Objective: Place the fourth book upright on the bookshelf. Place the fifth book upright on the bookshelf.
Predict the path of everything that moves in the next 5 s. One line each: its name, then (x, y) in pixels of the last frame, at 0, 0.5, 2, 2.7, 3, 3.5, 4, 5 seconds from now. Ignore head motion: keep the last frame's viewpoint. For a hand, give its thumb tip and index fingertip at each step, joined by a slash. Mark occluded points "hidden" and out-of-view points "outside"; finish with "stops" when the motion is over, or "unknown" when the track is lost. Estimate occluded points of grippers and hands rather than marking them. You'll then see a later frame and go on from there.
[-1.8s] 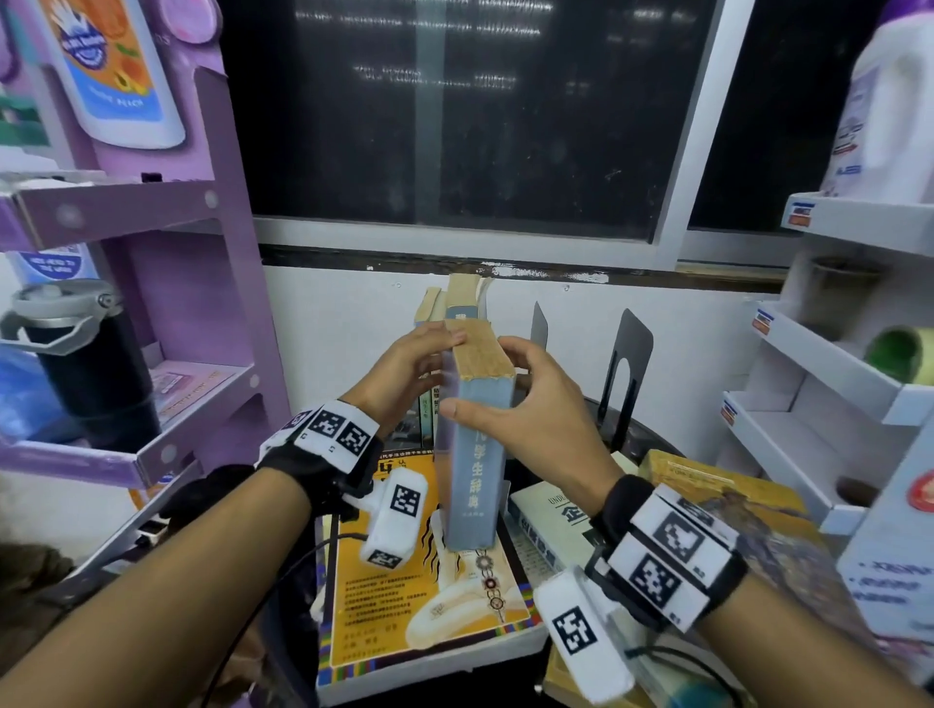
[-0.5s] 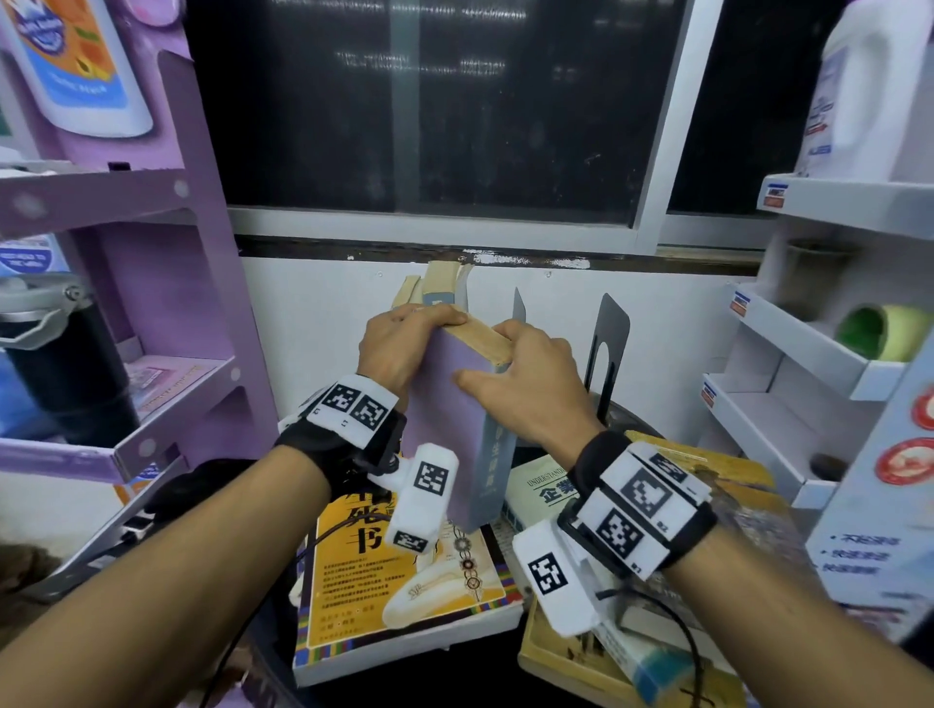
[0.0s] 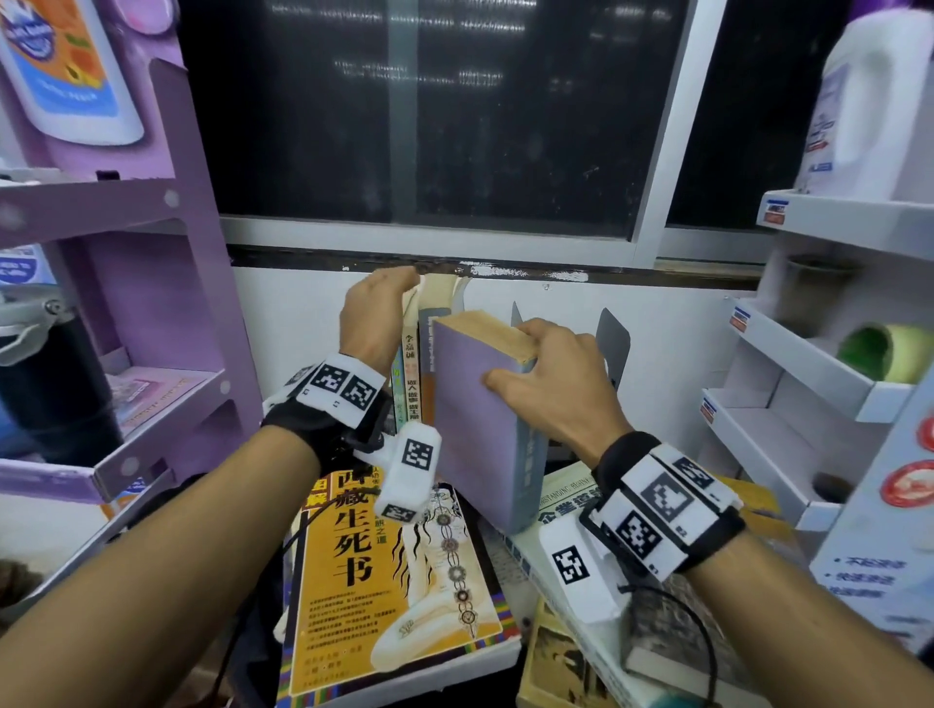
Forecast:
thick blue and lilac dictionary: (485, 423) (492, 389) (461, 385) (458, 378) (459, 379) (460, 378) (475, 345) (475, 345)
Simon & Schuster Handbook for Writers: (715, 599) (715, 599) (715, 599) (715, 599) (715, 599) (715, 599) (715, 599) (748, 594)
left hand: (415, 277)/(422, 283) (446, 289)/(425, 280) (445, 291)/(429, 283) (447, 291)/(434, 283) (448, 291)/(431, 282) (426, 283)/(429, 274) (547, 332)/(553, 326) (672, 489)/(636, 493)
right hand: (493, 374)/(513, 366) (499, 349)/(517, 345) (431, 389)/(466, 351) (430, 380)/(462, 344) (432, 378)/(465, 341) (452, 374)/(486, 349) (584, 393)/(607, 388) (721, 519)/(749, 534)

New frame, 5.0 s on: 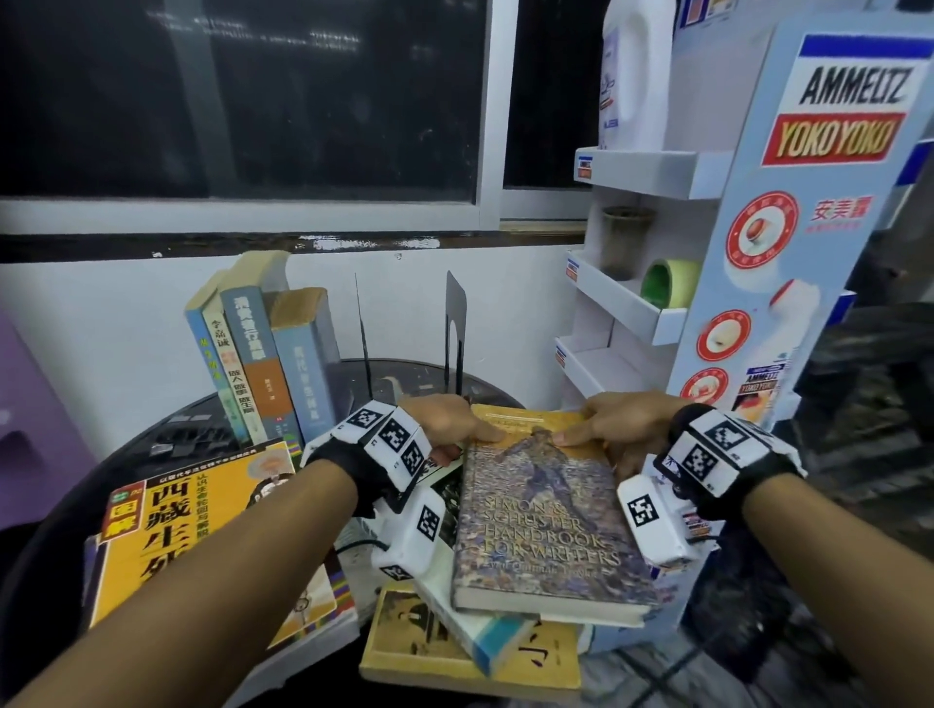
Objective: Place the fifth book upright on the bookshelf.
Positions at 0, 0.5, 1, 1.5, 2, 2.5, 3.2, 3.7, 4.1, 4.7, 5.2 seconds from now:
Simon & Schuster Handbook for Writers: (547, 511) (541, 501) (474, 403) (423, 385) (403, 386) (386, 390) (428, 393) (454, 382) (460, 383) (431, 386) (386, 342)
left hand: (506, 432)/(483, 442) (492, 420)/(495, 419) (432, 338)/(413, 308) (385, 341)/(375, 301) (380, 336)/(361, 318) (336, 316)/(367, 316) (394, 282)/(389, 276) (428, 280)/(425, 266) (440, 284)/(437, 273) (359, 260)/(351, 237) (318, 288)/(286, 263)
right hand: (546, 450)/(576, 458) (539, 412)/(575, 416) (483, 325)/(522, 304) (441, 320)/(480, 257) (433, 312)/(467, 277) (390, 347)/(430, 280) (414, 366)/(424, 288) (470, 339)/(461, 285) (440, 319)/(459, 273) (423, 314)/(442, 277) (376, 272)/(401, 233)

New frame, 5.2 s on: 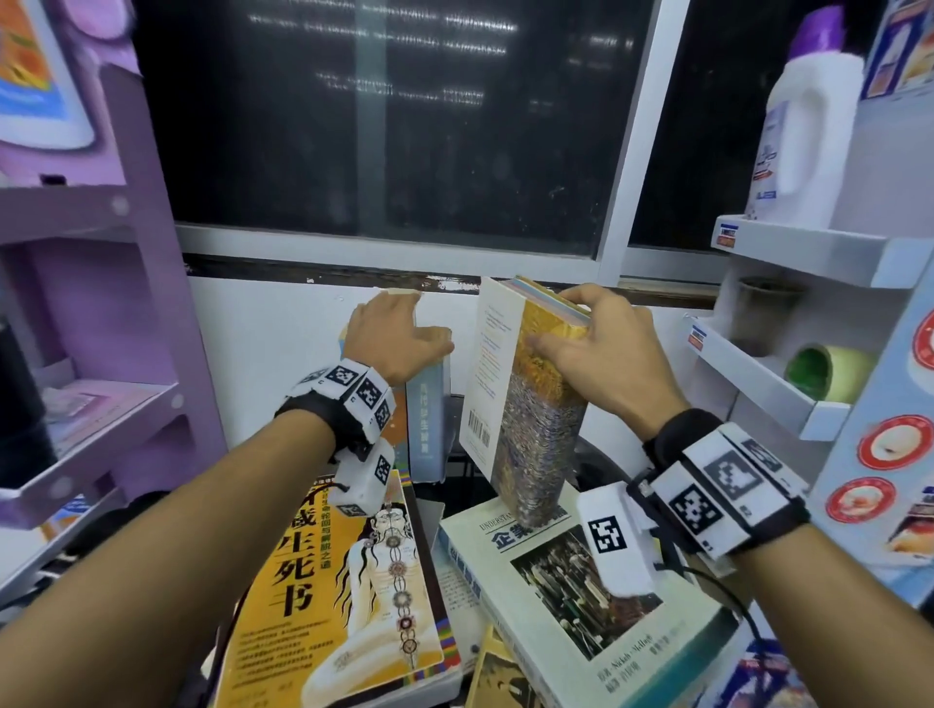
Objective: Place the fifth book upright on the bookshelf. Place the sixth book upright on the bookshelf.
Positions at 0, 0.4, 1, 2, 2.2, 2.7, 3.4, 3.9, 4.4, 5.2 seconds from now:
Simon & Schuster Handbook for Writers: (525, 400) (493, 376) (469, 361) (453, 375) (447, 379) (442, 383) (445, 381) (444, 383) (438, 390) (420, 400)
orange-yellow book with long-haired figure: (336, 591) (336, 591) (336, 591) (336, 591) (336, 591) (336, 591) (336, 591) (336, 591) (336, 591) (358, 576)
left hand: (455, 333)/(427, 306) (450, 356)/(410, 302) (444, 352)/(408, 299) (436, 349)/(410, 300) (440, 346)/(411, 302) (440, 361)/(413, 299) (416, 375)/(406, 302) (418, 375)/(405, 303) (396, 383)/(389, 312) (315, 481)/(302, 450)
right hand: (525, 331)/(550, 296) (494, 316)/(518, 285) (480, 305)/(501, 283) (462, 328)/(482, 322) (452, 332)/(473, 327) (440, 337)/(473, 332) (436, 386)/(458, 326) (435, 388)/(459, 325) (442, 383)/(457, 339) (369, 479)/(415, 443)

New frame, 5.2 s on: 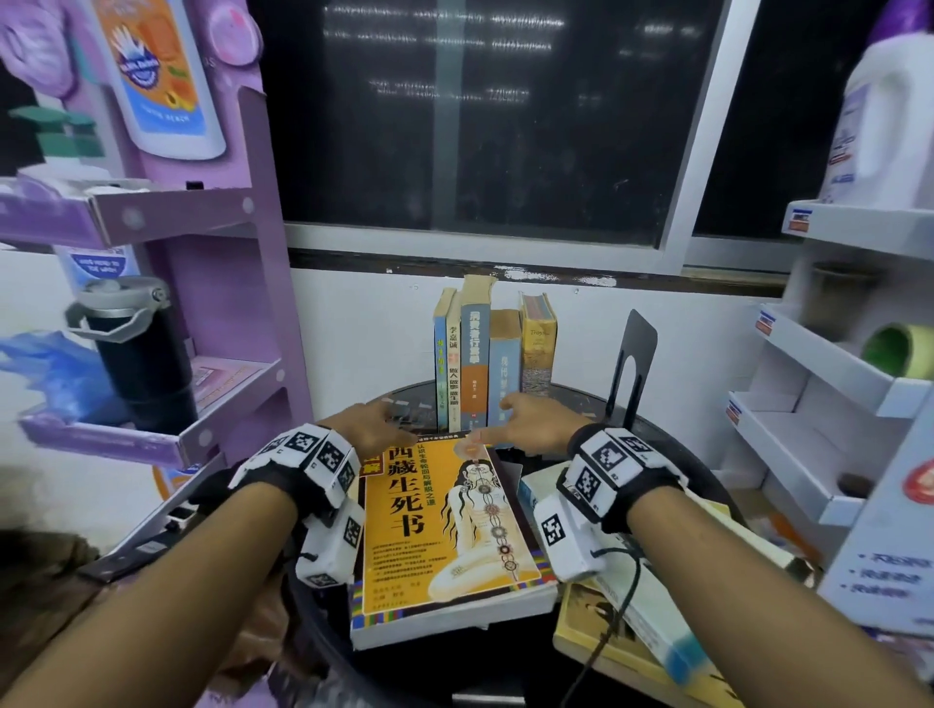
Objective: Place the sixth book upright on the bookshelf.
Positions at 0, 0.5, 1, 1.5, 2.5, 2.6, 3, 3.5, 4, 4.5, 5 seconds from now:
orange-yellow book with long-haired figure: (442, 528) (441, 532) (444, 528) (450, 493) (585, 384) (595, 389) (584, 397) (581, 405) (600, 412) (616, 416) (621, 421)
left hand: (416, 436)/(399, 413) (413, 468)/(390, 459) (407, 456)/(395, 448) (407, 419)/(412, 405) (565, 341)/(550, 287) (574, 349)/(566, 304) (573, 327)/(566, 312) (564, 294)/(586, 309) (599, 304)/(607, 297) (603, 303)/(602, 298) (618, 299)/(606, 299)
right hand: (466, 432)/(499, 409) (453, 472)/(490, 460) (457, 462)/(485, 448) (468, 424)/(475, 417) (610, 338)/(621, 310) (622, 347)/(629, 317) (618, 347)/(658, 297) (584, 365)/(601, 304) (583, 369)/(631, 286) (605, 380)/(632, 317) (645, 350)/(666, 310)

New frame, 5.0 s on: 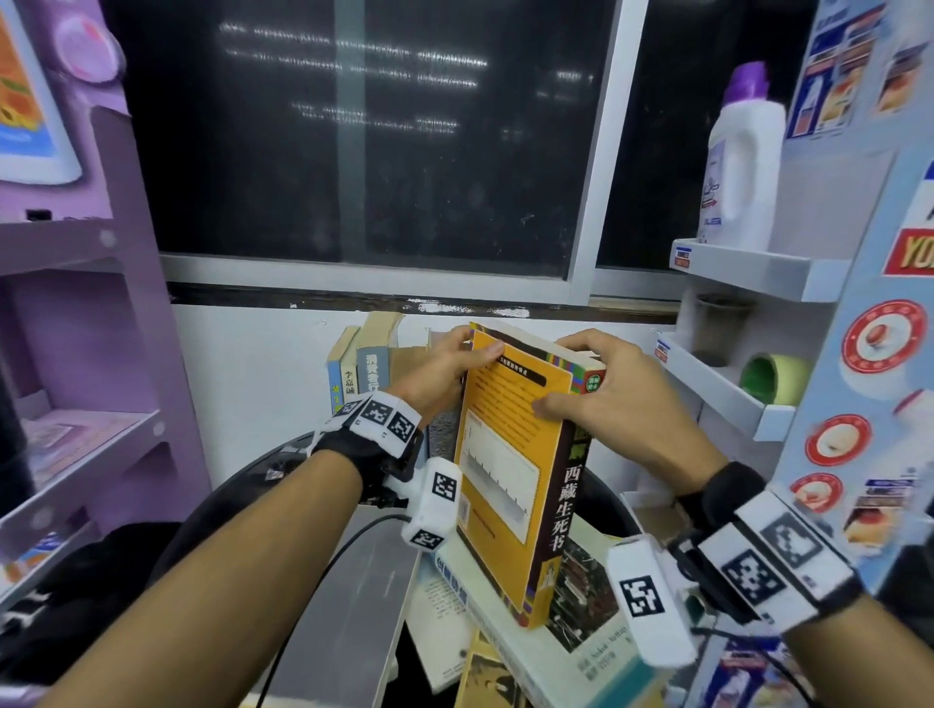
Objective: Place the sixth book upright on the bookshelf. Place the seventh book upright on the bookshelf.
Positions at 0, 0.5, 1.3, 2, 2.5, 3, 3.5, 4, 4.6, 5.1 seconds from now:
orange-yellow book with long-haired figure: (518, 470) (521, 468) (508, 384) (478, 384) (472, 394) (468, 398) (463, 396) (465, 398) (473, 400) (473, 400)
pale green Understanding Business book: (576, 613) (576, 613) (576, 613) (576, 613) (576, 613) (576, 613) (576, 613) (576, 613) (576, 613) (550, 594)
left hand: (509, 344)/(502, 340) (509, 341)/(501, 337) (460, 340)/(445, 319) (456, 352)/(453, 337) (456, 352)/(456, 339) (455, 353)/(454, 338) (455, 353)/(451, 337) (455, 352)/(451, 342) (451, 394)/(459, 385) (494, 510)/(489, 484)
right hand: (531, 400)/(549, 357) (541, 375)/(554, 366) (524, 318)/(538, 313) (484, 341)/(495, 336) (464, 354)/(480, 344) (455, 430)/(464, 372) (455, 425)/(457, 371) (452, 426)/(461, 372) (474, 445)/(491, 397) (531, 518)/(547, 482)

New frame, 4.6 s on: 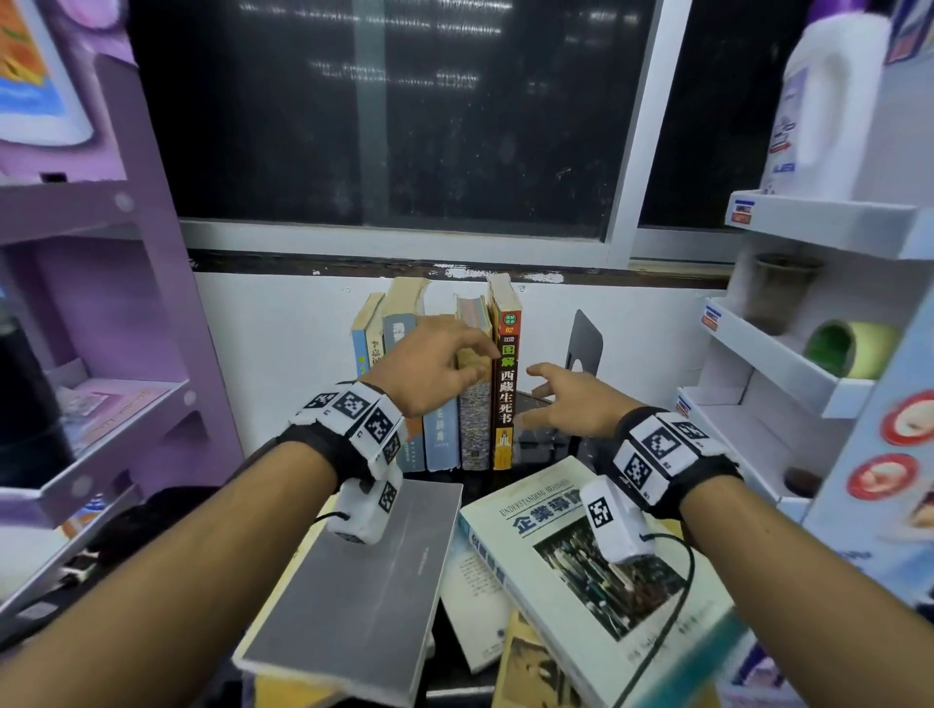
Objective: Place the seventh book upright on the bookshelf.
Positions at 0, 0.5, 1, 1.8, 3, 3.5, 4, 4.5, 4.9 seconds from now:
pale green Understanding Business book: (598, 577) (586, 572) (585, 575) (593, 564) (563, 453) (560, 454) (565, 466) (575, 474) (585, 471)
left hand: (486, 366)/(495, 357) (533, 490)/(525, 461) (536, 533)/(522, 482) (536, 514)/(542, 457) (560, 374)/(559, 330) (559, 336)/(561, 343) (561, 350)/(589, 349) (567, 364)/(552, 332) (567, 364)/(552, 328)
right hand: (510, 421)/(526, 369) (572, 499)/(588, 460) (590, 530)/(589, 498) (584, 493)/(600, 480) (603, 396)/(620, 359) (589, 394)/(625, 345) (558, 425)/(601, 339) (581, 428)/(588, 361) (628, 433)/(611, 364)

